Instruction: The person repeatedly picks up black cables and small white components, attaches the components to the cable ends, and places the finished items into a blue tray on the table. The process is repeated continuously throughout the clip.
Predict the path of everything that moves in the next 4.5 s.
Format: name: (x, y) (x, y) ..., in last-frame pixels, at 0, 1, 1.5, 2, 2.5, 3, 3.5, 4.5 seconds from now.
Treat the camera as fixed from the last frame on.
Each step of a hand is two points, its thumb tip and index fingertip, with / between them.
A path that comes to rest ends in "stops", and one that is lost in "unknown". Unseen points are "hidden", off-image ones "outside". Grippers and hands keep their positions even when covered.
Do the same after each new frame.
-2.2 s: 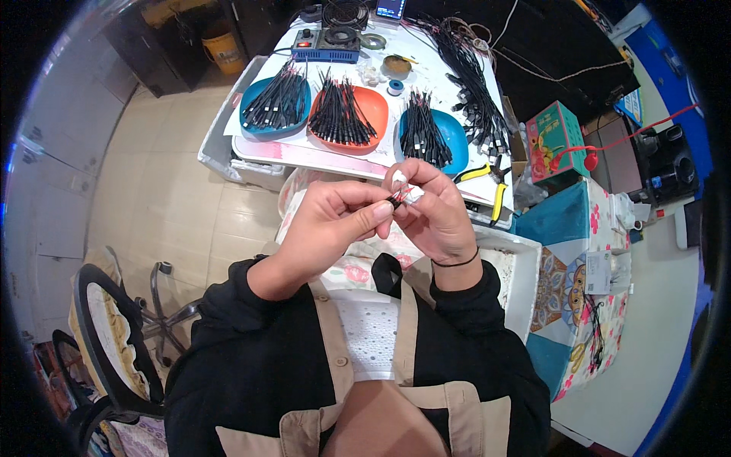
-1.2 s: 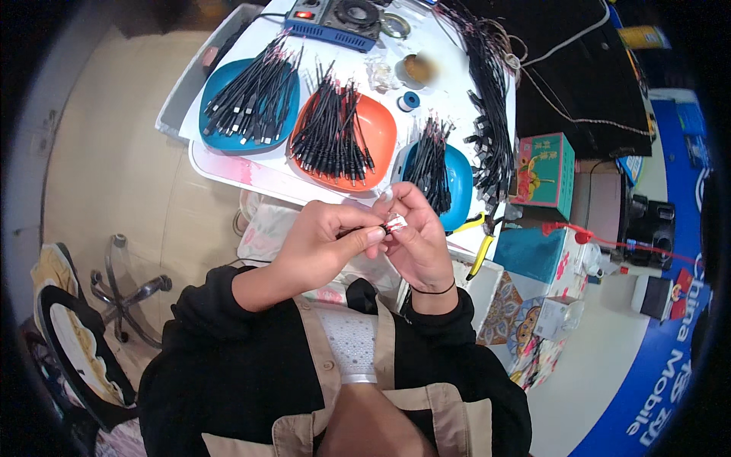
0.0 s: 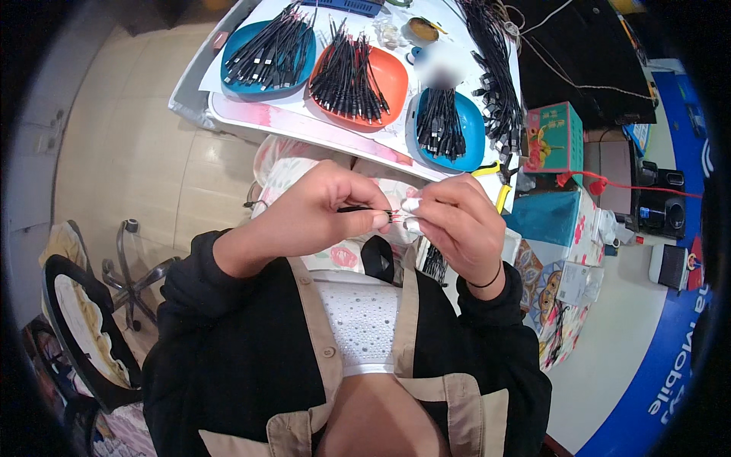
black multi-head cable bundle: (361, 209) (385, 212) (376, 219) (360, 228) (363, 221) (382, 234) (374, 232) (393, 208)
left hand: (383, 226)/(389, 226) (372, 220)/(386, 206) (367, 230)/(375, 217) (368, 241)/(380, 235) (366, 232)/(379, 223) (364, 236)/(384, 229) (373, 236)/(380, 229) (412, 224)/(425, 214)
right hand: (416, 227)/(417, 206) (412, 218)/(415, 204) (407, 224)/(401, 212) (402, 244)/(398, 231) (400, 235)/(401, 216) (400, 235)/(388, 230) (401, 241)/(396, 226) (446, 227)/(445, 208)

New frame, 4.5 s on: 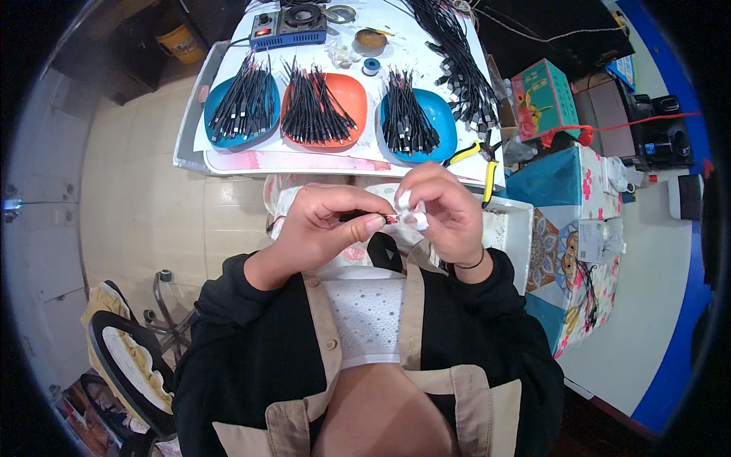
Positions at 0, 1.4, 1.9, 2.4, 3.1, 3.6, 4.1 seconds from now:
black multi-head cable bundle: (360, 215) (276, 130) (276, 129) (274, 130) (237, 134) (225, 140) (226, 139)
left hand: (380, 224)/(391, 213) (349, 40)/(352, 37) (354, 41)/(354, 38) (356, 43)/(360, 40) (286, 17)/(286, 14) (283, 19)/(280, 18) (281, 17)/(280, 18)
right hand: (409, 221)/(406, 204) (408, 162)/(402, 141) (408, 160)/(401, 144) (410, 163)/(404, 146) (401, 174)/(394, 159) stops

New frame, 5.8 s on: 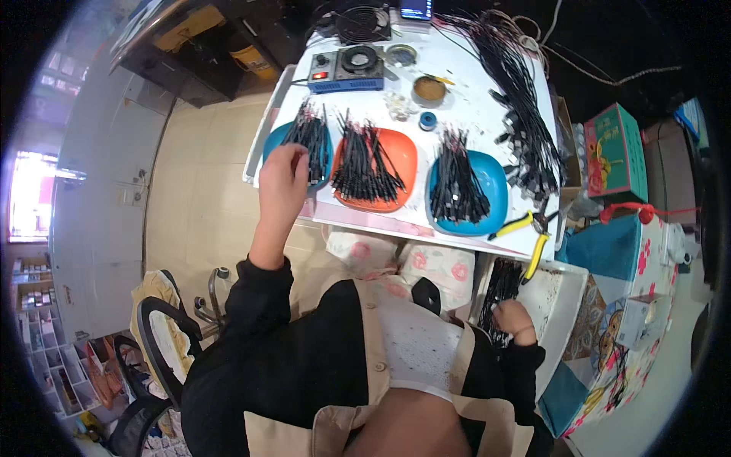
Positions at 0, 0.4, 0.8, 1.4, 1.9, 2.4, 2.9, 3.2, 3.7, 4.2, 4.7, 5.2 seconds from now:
short black cable with silver plug: hidden hidden (295, 124) (332, 230) (357, 267) (361, 269) (369, 229) (365, 239) (382, 217) (386, 216) (389, 222) (391, 225)
short black cable with black plug: hidden hidden (374, 141) (402, 184) (455, 239) (430, 242) (402, 233) (401, 230) (382, 248) (382, 241) (389, 223) (391, 227)
left hand: (311, 162)/(309, 158) (302, 134)/(292, 135) (293, 130)/(288, 131) (335, 172)/(351, 169) (377, 222)/(391, 226) (382, 230)/(396, 226) (365, 223)/(375, 213) (367, 207)/(375, 197) (375, 209)/(388, 201) (379, 213)/(389, 208) (382, 223)/(391, 216) (384, 225)/(394, 218)
right hand: (493, 306)/(500, 311) (418, 190)/(426, 191) (386, 147)/(397, 152) (393, 165)/(391, 158) (438, 195)/(434, 181) (403, 222)/(404, 204) (407, 217)/(388, 201) (399, 233)/(408, 174) (398, 239)/(409, 180) (392, 238)/(412, 184) (404, 221)/(406, 205) (409, 223)/(410, 207)

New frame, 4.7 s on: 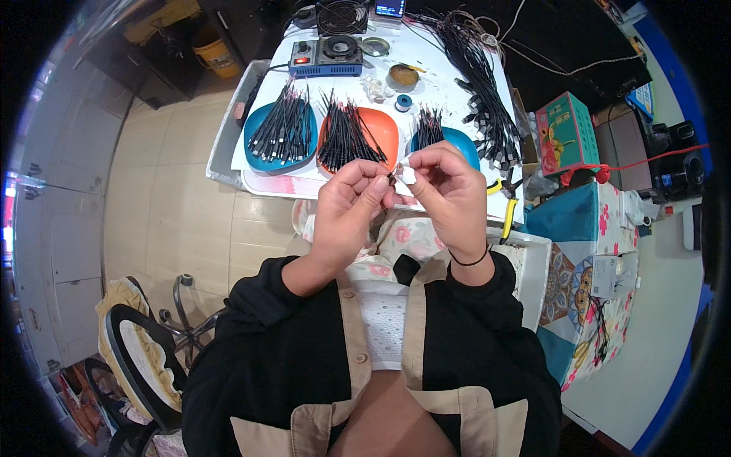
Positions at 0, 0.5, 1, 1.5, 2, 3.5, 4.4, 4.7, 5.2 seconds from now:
short black cable with silver plug: (389, 179) (391, 183) (394, 186) (405, 197) (405, 180) (425, 187) (415, 182) (390, 177) (413, 199)
short black cable with black plug: (389, 181) (391, 184) (394, 187) (405, 197) (405, 180) hidden hidden hidden hidden
short black cable with metal connector: hidden hidden hidden hidden (437, 148) (427, 191) (415, 182) (390, 177) (422, 200)
long black USB cable: hidden hidden hidden hidden hidden hidden (488, 104) (511, 88) (415, 179)
left hand: (385, 180)/(391, 174) (385, 183)/(393, 177) (388, 187)/(399, 181) (399, 197)/(409, 192) (402, 185)/(411, 185) (420, 191)/(430, 190) (412, 187)/(420, 193) (393, 178)/(402, 185) (413, 138)/(428, 152)
right hand: (405, 177)/(406, 162) (409, 179)/(409, 164) (412, 182)/(407, 167) (418, 185)/(414, 179) (443, 159)/(442, 152) (440, 187)/(440, 180) (490, 108)/(496, 111) (512, 88)/(517, 100) (427, 255)/(436, 248)

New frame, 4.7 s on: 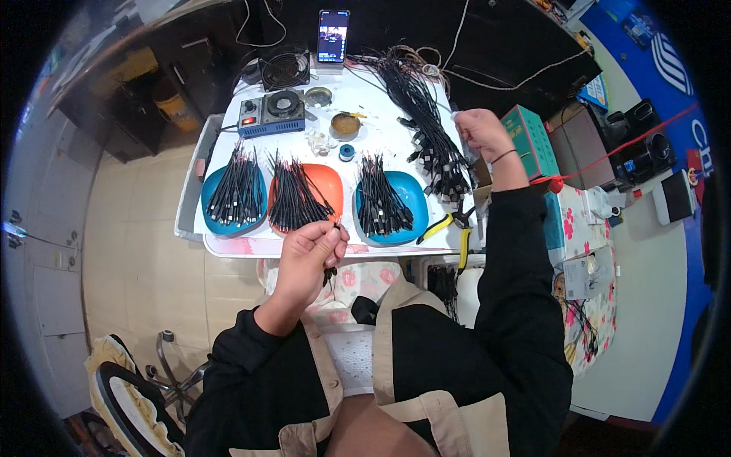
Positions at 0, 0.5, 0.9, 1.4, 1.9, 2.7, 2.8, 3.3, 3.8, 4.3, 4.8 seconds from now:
short black cable with silver plug: (335, 232) (350, 255) (330, 302) hidden hidden hidden hidden hidden hidden hidden hidden
short black cable with metal connector: (335, 232) (359, 255) hidden hidden hidden hidden hidden hidden hidden hidden hidden
long black USB cable: (452, 118) (352, 234) (330, 344) (337, 281) (328, 332) (328, 294) (331, 295) (348, 318) (357, 320) (359, 315) (353, 309)
left hand: (337, 232)/(347, 238) (341, 200)/(357, 211) (327, 300)/(339, 311) (297, 296)/(311, 290) (328, 313)/(336, 303) (324, 301)/(335, 290) (328, 301)/(340, 291) (342, 320)/(356, 319) (354, 329)/(364, 329) (356, 321)/(366, 320) (354, 316)/(362, 310)
right hand: (453, 118)/(459, 129) (380, 300)/(387, 293) (381, 277)/(373, 264) (386, 291)/(398, 283) (342, 308)/(349, 302) (348, 297)/(343, 278) (347, 298)/(344, 281) (359, 317)/(352, 296) (367, 311)/(353, 301) (367, 311)/(355, 291) (369, 296)/(374, 296)

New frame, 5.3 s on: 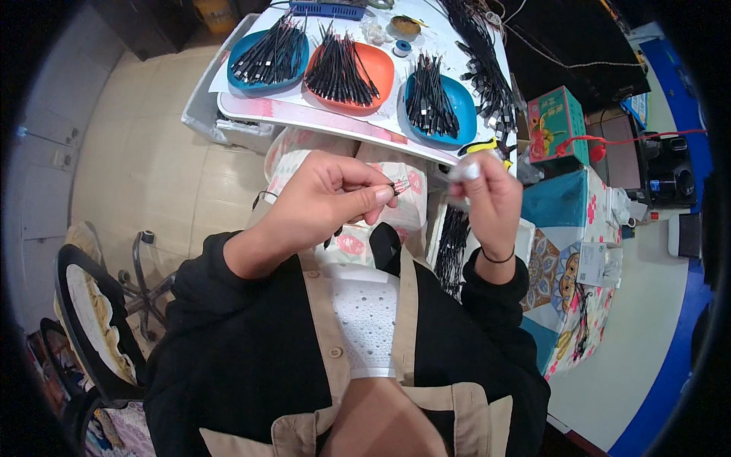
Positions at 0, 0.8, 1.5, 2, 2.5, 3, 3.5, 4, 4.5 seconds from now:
long black USB cable: (371, 189) (402, 200) (399, 195) (377, 214) (380, 212) (382, 221) (393, 222) (386, 237) (376, 207)
left hand: (386, 195)/(394, 202) (387, 212)/(398, 195) (388, 206)/(397, 190) (375, 222)/(384, 213) (383, 223)/(393, 215) (379, 224)/(390, 218) (374, 226)/(395, 216) (373, 233)/(388, 228) (384, 215)/(392, 210)
right hand: (456, 171)/(454, 169) (426, 204)/(430, 194) (425, 203)/(426, 188) (418, 224)/(416, 195) (421, 219)/(417, 202) (412, 228)/(413, 214) (410, 226)/(398, 221) (410, 242)/(405, 230) (414, 223)/(416, 202)

